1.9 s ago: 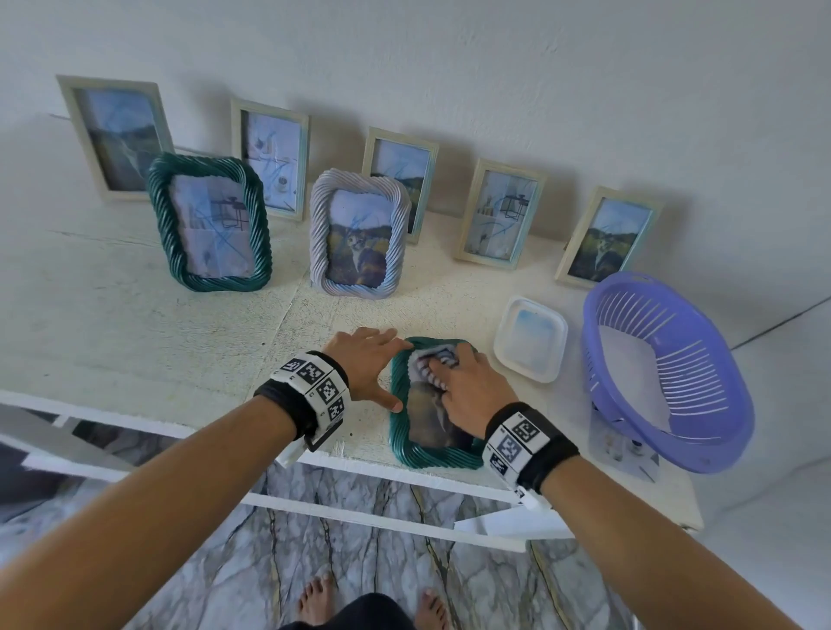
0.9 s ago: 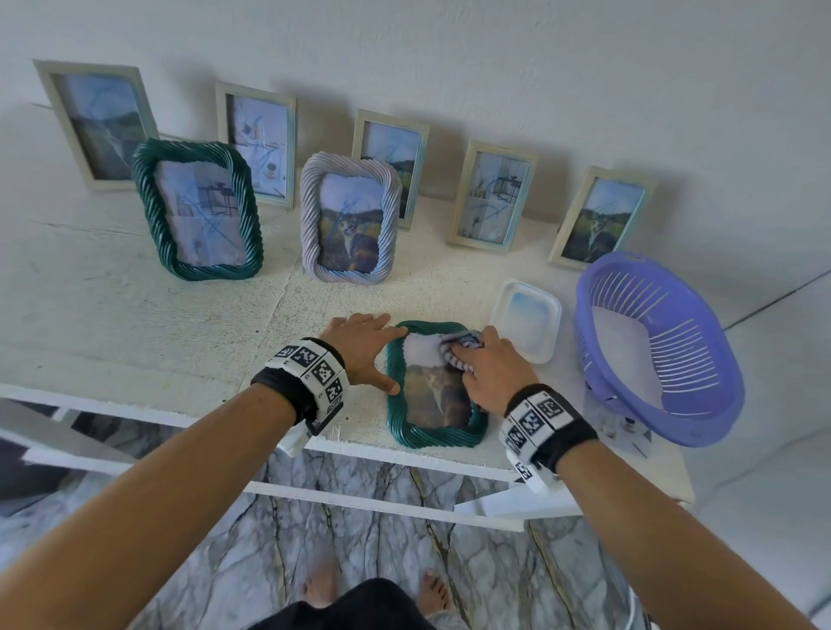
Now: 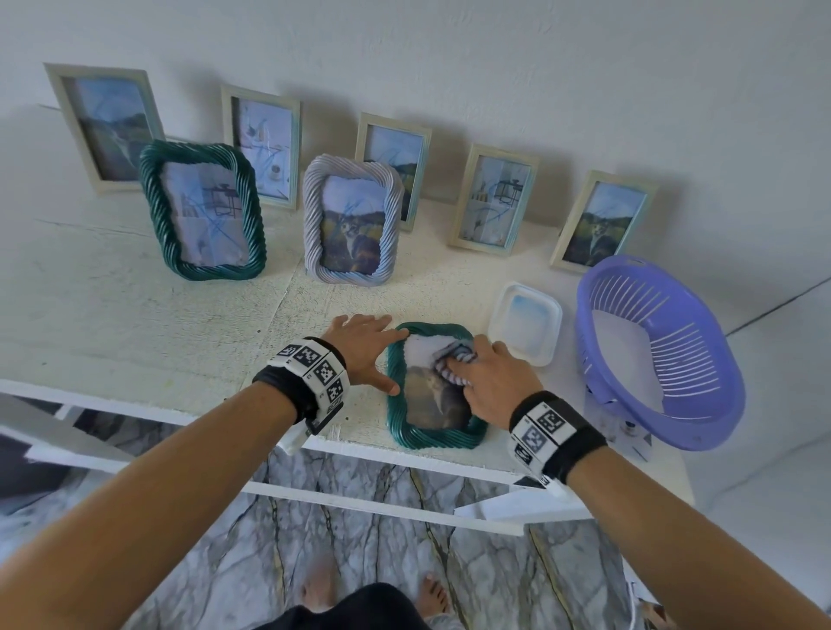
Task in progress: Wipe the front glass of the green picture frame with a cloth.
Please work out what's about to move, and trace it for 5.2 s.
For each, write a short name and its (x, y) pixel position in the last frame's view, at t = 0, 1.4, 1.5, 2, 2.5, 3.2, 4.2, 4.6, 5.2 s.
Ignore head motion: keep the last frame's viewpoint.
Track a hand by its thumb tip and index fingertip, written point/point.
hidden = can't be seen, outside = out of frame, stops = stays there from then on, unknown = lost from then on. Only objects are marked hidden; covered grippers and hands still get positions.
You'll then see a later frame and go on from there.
striped cloth: (453, 364) (455, 369) (443, 397) (448, 409) (466, 391) (470, 400) (425, 400) (463, 405) (528, 296)
right hand: (466, 382)/(452, 356) (465, 394)/(449, 366) (459, 421)/(436, 396) (464, 428)/(438, 408) (480, 408)/(462, 389) (485, 419)/(463, 404) (435, 424)/(416, 405) (478, 420)/(460, 411) (511, 317)/(531, 297)

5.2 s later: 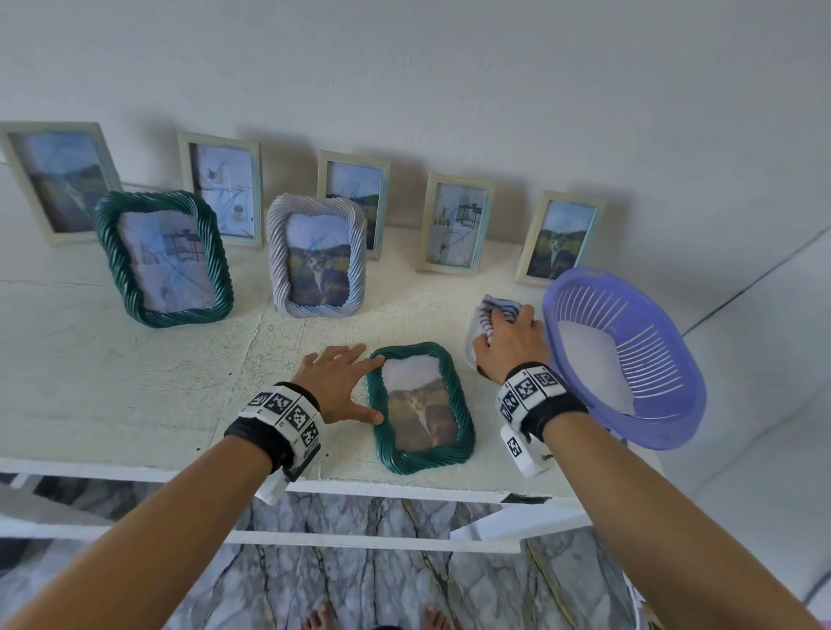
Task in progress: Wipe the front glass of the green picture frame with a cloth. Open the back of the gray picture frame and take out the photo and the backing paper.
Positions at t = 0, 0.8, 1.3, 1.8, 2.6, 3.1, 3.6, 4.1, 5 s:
green rope-edged picture frame with cat photo: (421, 407) (415, 407) (418, 402) (423, 363) (408, 363) (418, 366) (440, 279) stops
striped cloth: (495, 316) (499, 335) stops
left hand: (383, 418)/(381, 353) (387, 409)/(385, 359) (434, 387)/(406, 361) (450, 343)/(421, 308) (440, 396)/(368, 278) (358, 285)/(399, 303) (403, 216)/(415, 255) (402, 219)/(404, 263) (291, 243)/(268, 221)
right hand: (482, 336)/(499, 314) (443, 404)/(452, 388) (445, 384)/(439, 382) (429, 384)/(435, 352) (497, 323)/(436, 345) (481, 314)/(434, 311) (489, 248)/(478, 249) (481, 254)/(475, 258) (351, 243)/(370, 205)

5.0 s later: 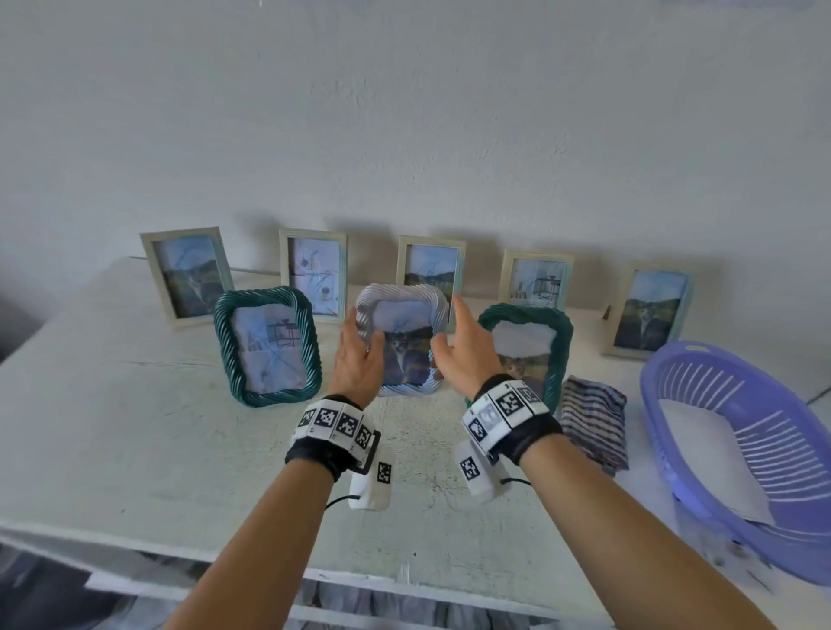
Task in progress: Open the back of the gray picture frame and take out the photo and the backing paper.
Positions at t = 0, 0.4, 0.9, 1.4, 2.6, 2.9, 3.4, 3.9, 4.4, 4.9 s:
gray rope-edged picture frame: (403, 339) (408, 396) (491, 509) (481, 485) (487, 521) (488, 520) (488, 523) (489, 505) stops
old cat photo with white back: (403, 343) (406, 397) (488, 509) hidden hidden hidden hidden hidden hidden hidden
left hand: (379, 330)/(357, 308) (363, 368)/(361, 342) (488, 501)/(439, 438) (521, 501)/(453, 411) (440, 503)/(434, 506) (440, 502)/(432, 503) (471, 442)/(432, 461) (453, 439)/(438, 450) (492, 519)/(441, 451) (492, 518)/(442, 450)
right hand: (436, 330)/(453, 290) (465, 364)/(458, 344) (542, 468)/(526, 447) (522, 442)/(486, 445) (537, 503)/(519, 466) (537, 508)/(527, 469) (514, 522)/(511, 491) (515, 501)/(514, 474) (562, 552)/(533, 563) (561, 557)/(541, 568)

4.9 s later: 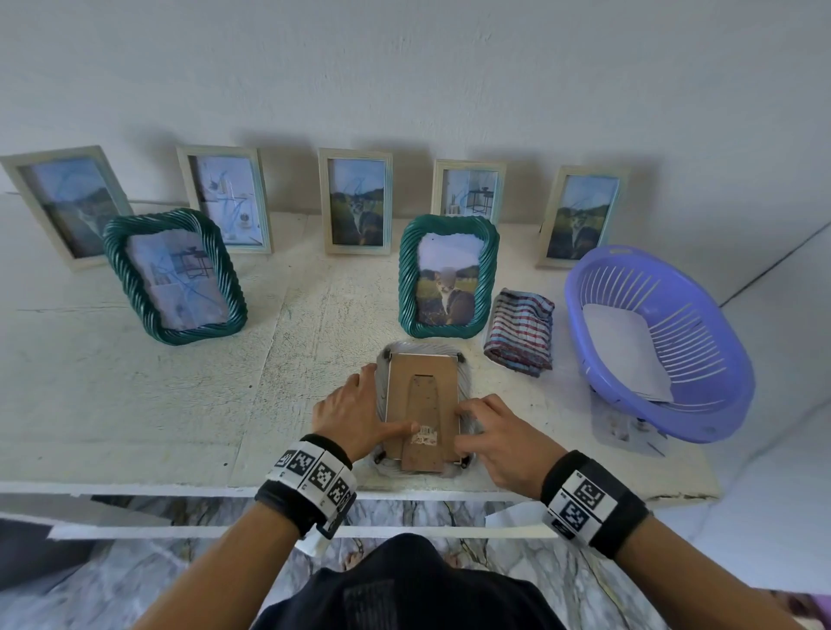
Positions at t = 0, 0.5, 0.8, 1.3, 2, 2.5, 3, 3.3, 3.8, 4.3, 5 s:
brown cardboard frame backing with stand: (423, 410) (423, 410) (423, 410) (412, 413) (446, 393) (515, 424) (519, 403) (524, 409) stops
left hand: (423, 423)/(376, 369) (410, 412)/(377, 364) (402, 448)/(391, 368) (382, 449)/(386, 392) (378, 450)/(384, 395) (380, 451)/(385, 395) (380, 451)/(385, 395) (379, 450)/(385, 395) (378, 450)/(384, 398) (384, 442)/(386, 408) (380, 440)/(387, 409)
right hand: (485, 448)/(468, 460) (463, 450)/(430, 419) (462, 451)/(432, 422) (405, 433)/(430, 420) (456, 406)/(449, 387) (522, 447)/(519, 416) (508, 419)/(520, 413) (427, 449)/(432, 431) (409, 456)/(422, 450) (412, 458)/(423, 455) (401, 461)/(423, 449)

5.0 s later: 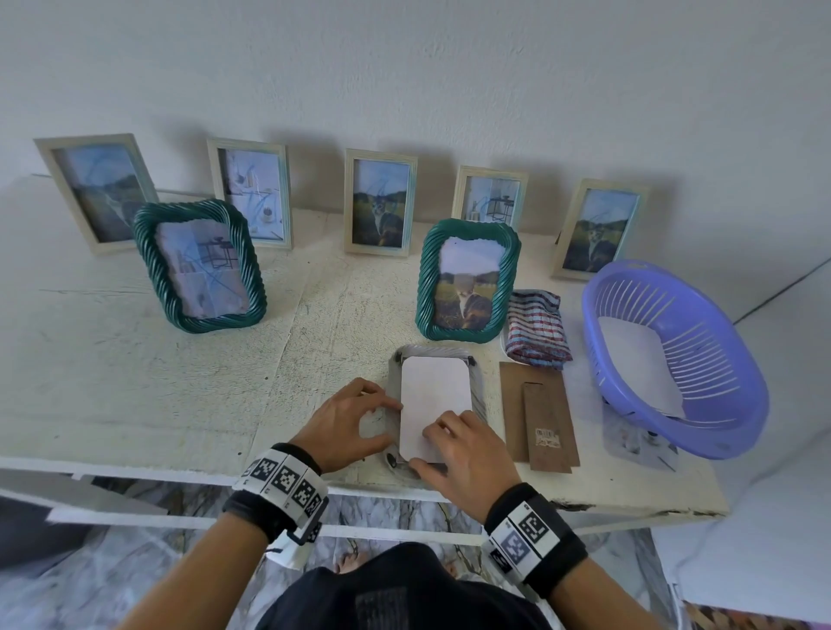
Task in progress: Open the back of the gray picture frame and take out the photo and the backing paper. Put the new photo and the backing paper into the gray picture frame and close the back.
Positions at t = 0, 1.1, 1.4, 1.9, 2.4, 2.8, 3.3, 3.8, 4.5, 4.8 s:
gray rope-edged picture frame: (436, 410) (435, 411) (435, 411) (435, 412) (435, 412) (436, 410) (441, 387) stops
old cat photo with white back: (435, 407) (436, 404) (436, 405) (435, 405) (436, 395) (502, 384) (577, 436) (643, 499) (637, 436) (635, 441)
left hand: (394, 439)/(401, 409) (403, 441)/(402, 420) (406, 437)/(395, 426) (404, 449)/(398, 421) (407, 446)/(395, 416) (406, 447)/(402, 416) (405, 411)/(398, 394) (601, 395)/(623, 371) (612, 387)/(611, 373) (627, 400)/(611, 368)
right hand: (413, 461)/(435, 450) (410, 457)/(428, 444) (408, 460)/(428, 445) (413, 456)/(430, 447) (428, 435)/(430, 441) (522, 413)/(521, 383) (624, 466)/(613, 453) (682, 546)/(670, 509) (664, 462)/(670, 472) (794, 459)/(780, 445)

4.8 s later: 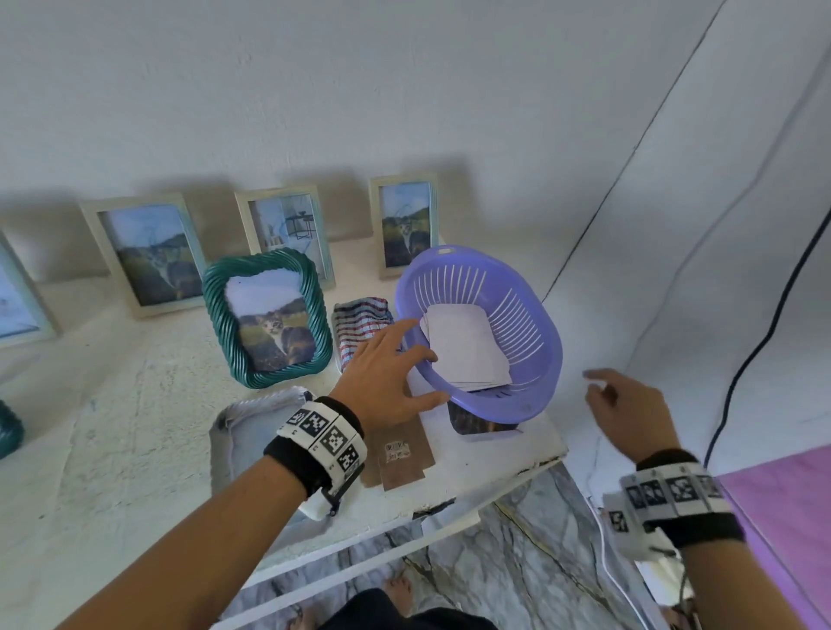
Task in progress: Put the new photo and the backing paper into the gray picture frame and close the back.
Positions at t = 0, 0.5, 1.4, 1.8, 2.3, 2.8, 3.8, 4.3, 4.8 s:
brown cardboard frame backing with stand: (397, 451) (397, 451) (397, 451) (397, 451) (397, 451) (397, 451) (361, 434) (311, 465) (237, 479)
new photo with white back: (466, 346) (466, 346) (472, 279) (315, 402) (267, 455) (276, 463) (277, 467) (277, 467) hidden
left hand: (445, 392)/(434, 360) (439, 385)/(431, 361) (382, 364)/(386, 339) (271, 422)/(275, 416) (231, 480)/(223, 477) (237, 486)/(225, 459) (230, 482)/(225, 459) stops
right hand: (592, 390)/(583, 380) (448, 313)/(450, 299) (484, 233)/(466, 230) (335, 348)/(328, 325) (294, 436)/(294, 411) (297, 442)/(299, 414) (362, 432)/(395, 408) (319, 467)/(358, 446) (242, 480)/(291, 439)

